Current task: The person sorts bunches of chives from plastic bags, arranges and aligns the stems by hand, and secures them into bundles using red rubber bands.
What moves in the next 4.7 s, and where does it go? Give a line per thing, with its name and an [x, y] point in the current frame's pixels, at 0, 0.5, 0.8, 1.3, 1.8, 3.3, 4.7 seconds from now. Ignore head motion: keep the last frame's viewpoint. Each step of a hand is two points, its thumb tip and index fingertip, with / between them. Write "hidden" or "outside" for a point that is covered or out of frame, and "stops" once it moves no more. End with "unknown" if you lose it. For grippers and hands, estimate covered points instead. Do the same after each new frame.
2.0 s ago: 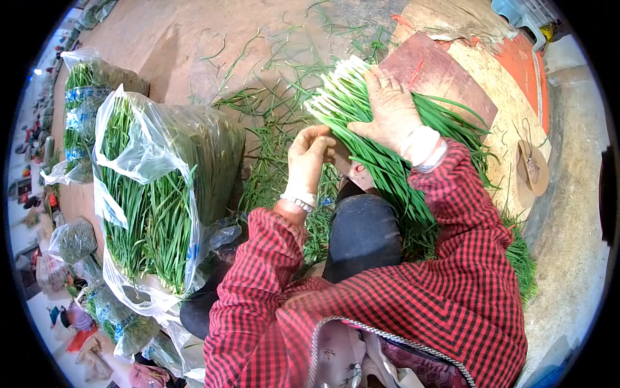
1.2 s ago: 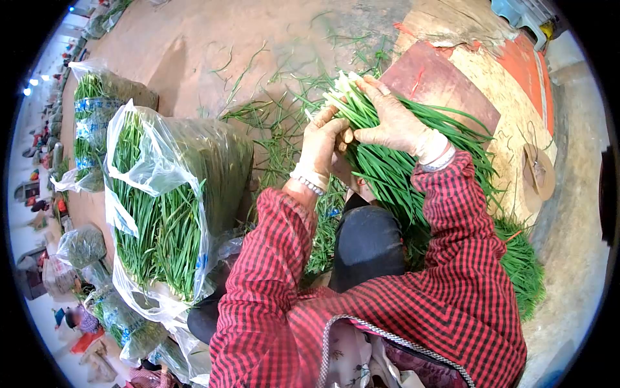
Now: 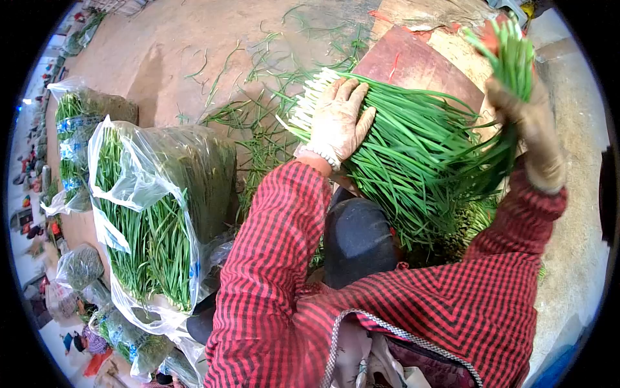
large bundle of green chives: [397, 144] [374, 137] [374, 137] [374, 137] [374, 137] [374, 137] [392, 165]
small handful of chives: [513, 107] [432, 78] [454, 86] [439, 73] stops
red tie band: [395, 64] [395, 64] [395, 64] [393, 65] [392, 66] [371, 73] [359, 156]
single chive stalk: hidden hidden hidden [326, 163] [311, 194] hidden hidden
left hand: [372, 111]/[364, 85] [295, 90]/[282, 70] [287, 113]/[287, 92] [299, 152]/[305, 162] [275, 181]/[272, 185] [330, 173]/[335, 160] [352, 159]/[356, 159]
right hand: [490, 81]/[485, 53] [409, 67]/[426, 47] [401, 58]/[401, 45] [377, 73]/[397, 67] [389, 75]/[396, 71] [369, 76]/[373, 70] [358, 139]/[352, 130]

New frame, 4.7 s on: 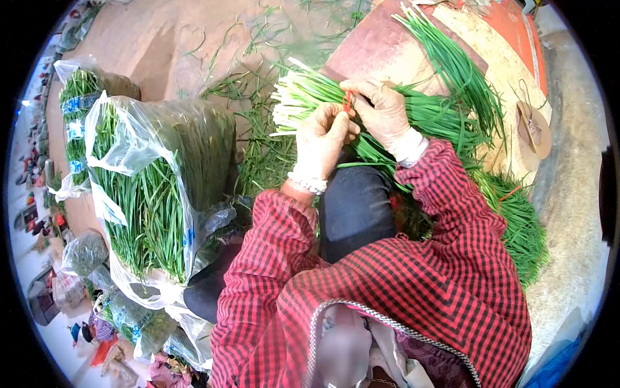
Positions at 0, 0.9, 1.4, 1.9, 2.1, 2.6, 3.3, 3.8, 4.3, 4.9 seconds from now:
large bundle of green chives: [387, 118] [380, 120] [362, 112] [373, 83] [375, 84] [398, 90] [393, 93] [381, 97] stops
red tie band: [348, 102] [345, 95] [324, 97] [340, 92] [342, 90] [346, 101] [350, 112] [347, 109] [350, 116] [347, 109]
left hand: [345, 114]/[350, 114] [347, 103]/[349, 109] [323, 69]/[319, 77] [302, 88]/[273, 60] [268, 85]/[261, 61] [345, 132]/[334, 71] [346, 129]/[336, 73] [290, 128]/[286, 113] [292, 135]/[289, 128] [296, 124]/[292, 113]
right hand: [352, 95]/[345, 86] [346, 90]/[341, 83] [344, 64]/[345, 64] [360, 82]/[358, 78] [360, 78]/[358, 77] [344, 59]/[342, 57] [389, 89]/[392, 71] [388, 86]/[391, 78] [424, 69]/[419, 66] [381, 95]/[379, 85]

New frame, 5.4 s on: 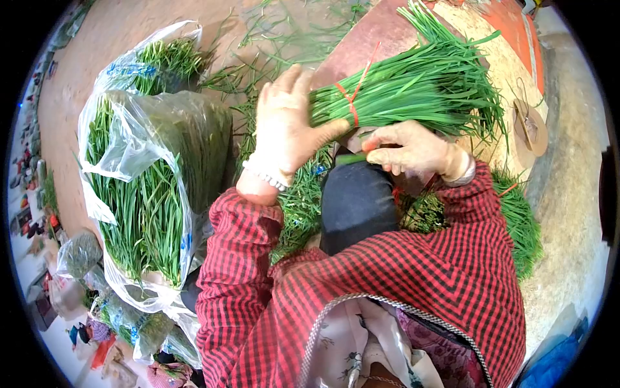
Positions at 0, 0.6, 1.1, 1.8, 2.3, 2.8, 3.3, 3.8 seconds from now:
large bundle of green chives: [389, 95] [431, 34] [401, 33] [369, 76] [372, 82] [375, 86] stops
red tie band: [351, 102] [353, 67] [339, 62] [335, 98] [341, 107] stops
single chive leaf: hidden hidden hidden hidden [292, 158] [263, 176] hidden hidden
left hand: [334, 112]/[313, 78] [403, 130]/[373, 31] [352, 105]/[319, 59] [266, 154]/[268, 143] [280, 163]/[281, 163] [240, 200]/[241, 201] [258, 187]/[250, 174] [279, 167]/[277, 166]
right hand: [370, 156]/[365, 153] [371, 164]/[402, 83] [343, 132]/[338, 134] [344, 101]/[340, 112] [349, 108]/[346, 117] stops

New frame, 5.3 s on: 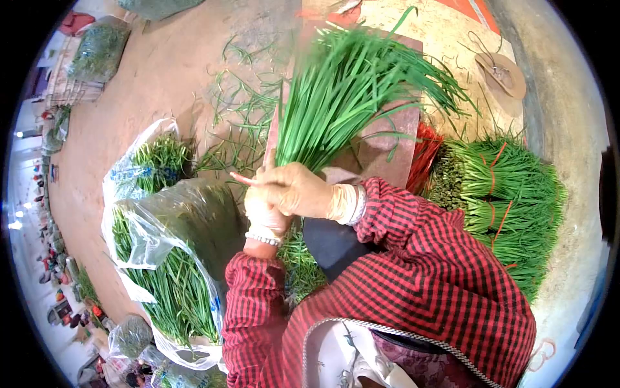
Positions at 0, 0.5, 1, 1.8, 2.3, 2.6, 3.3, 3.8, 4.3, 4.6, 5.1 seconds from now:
large bundle of green chives: [325, 112] [306, 182] [336, 245] [328, 256] [320, 253] [322, 250] [318, 262] [375, 303] [467, 304] [421, 384] [446, 313]
red tie band: hidden [269, 256] [309, 312] [325, 311] [322, 309] [323, 312] [318, 312] [339, 362] [452, 341] outside [509, 351]
left hand: [294, 187]/[279, 162] [286, 253]/[248, 218] [294, 293]/[283, 278] [301, 295]/[296, 285] [298, 292]/[293, 281] [296, 290]/[290, 283] [284, 296]/[293, 283] [302, 341]/[355, 323] outside outside [414, 343]/[459, 350]
right hand: [254, 194]/[251, 194] [341, 139]/[343, 131] [489, 140]/[492, 125] [394, 230]/[400, 211] [344, 265]/[347, 255] [445, 159]/[448, 148] [349, 272]/[361, 246] [391, 351]/[374, 311] [455, 341]/[500, 253] [441, 381]/[480, 373] [443, 307]/[425, 284]

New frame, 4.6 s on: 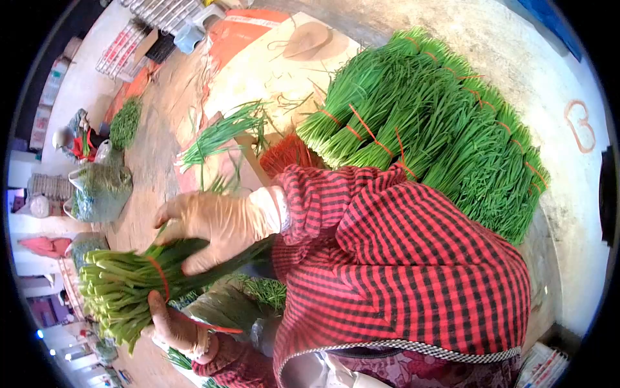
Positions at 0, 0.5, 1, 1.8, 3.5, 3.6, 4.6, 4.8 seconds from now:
large bundle of green chives: [170, 272] [231, 237] [539, 125] [462, 188] hidden hidden hidden hidden
red tie band: [167, 296] [414, 198] [517, 135] hidden hidden hidden hidden hidden
left hand: [150, 292]/[118, 286] [271, 277]/[272, 255] [265, 294]/[259, 287] [278, 299]/[277, 294] [279, 194]/[279, 192] [275, 191]/[276, 189] outside outside
right hand: [192, 272]/[158, 243] [240, 236]/[239, 233] [518, 122]/[539, 123] [447, 202]/[465, 197] [287, 179]/[287, 184] [288, 181]/[290, 186] [198, 308]/[195, 306] [242, 374]/[231, 382]

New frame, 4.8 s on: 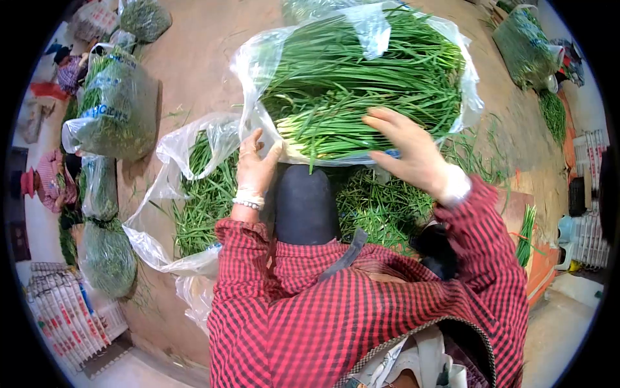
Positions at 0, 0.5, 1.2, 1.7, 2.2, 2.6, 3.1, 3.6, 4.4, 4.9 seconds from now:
thick bunch of loose chives: [344, 136] [346, 137] [360, 86] [391, 78] [596, 141] [453, 262] [434, 218] [425, 219] [414, 208] [427, 219]
left hand: [280, 142]/[260, 130] [275, 150]/[262, 124] [260, 127]/[235, 108] [412, 115]/[382, 61] [564, 256]/[555, 100] [452, 228]/[460, 237] [439, 199]/[449, 212] [460, 234]/[462, 239] [427, 208]/[432, 216] [423, 263]/[427, 262]
right hand: [379, 156]/[372, 119] [335, 161]/[312, 113] [367, 123]/[381, 63] [388, 120]/[404, 59] [516, 191]/[545, 140] [444, 268]/[452, 248] [430, 198]/[433, 203] [436, 230]/[435, 217] [414, 239]/[431, 221] [480, 224]/[461, 206]

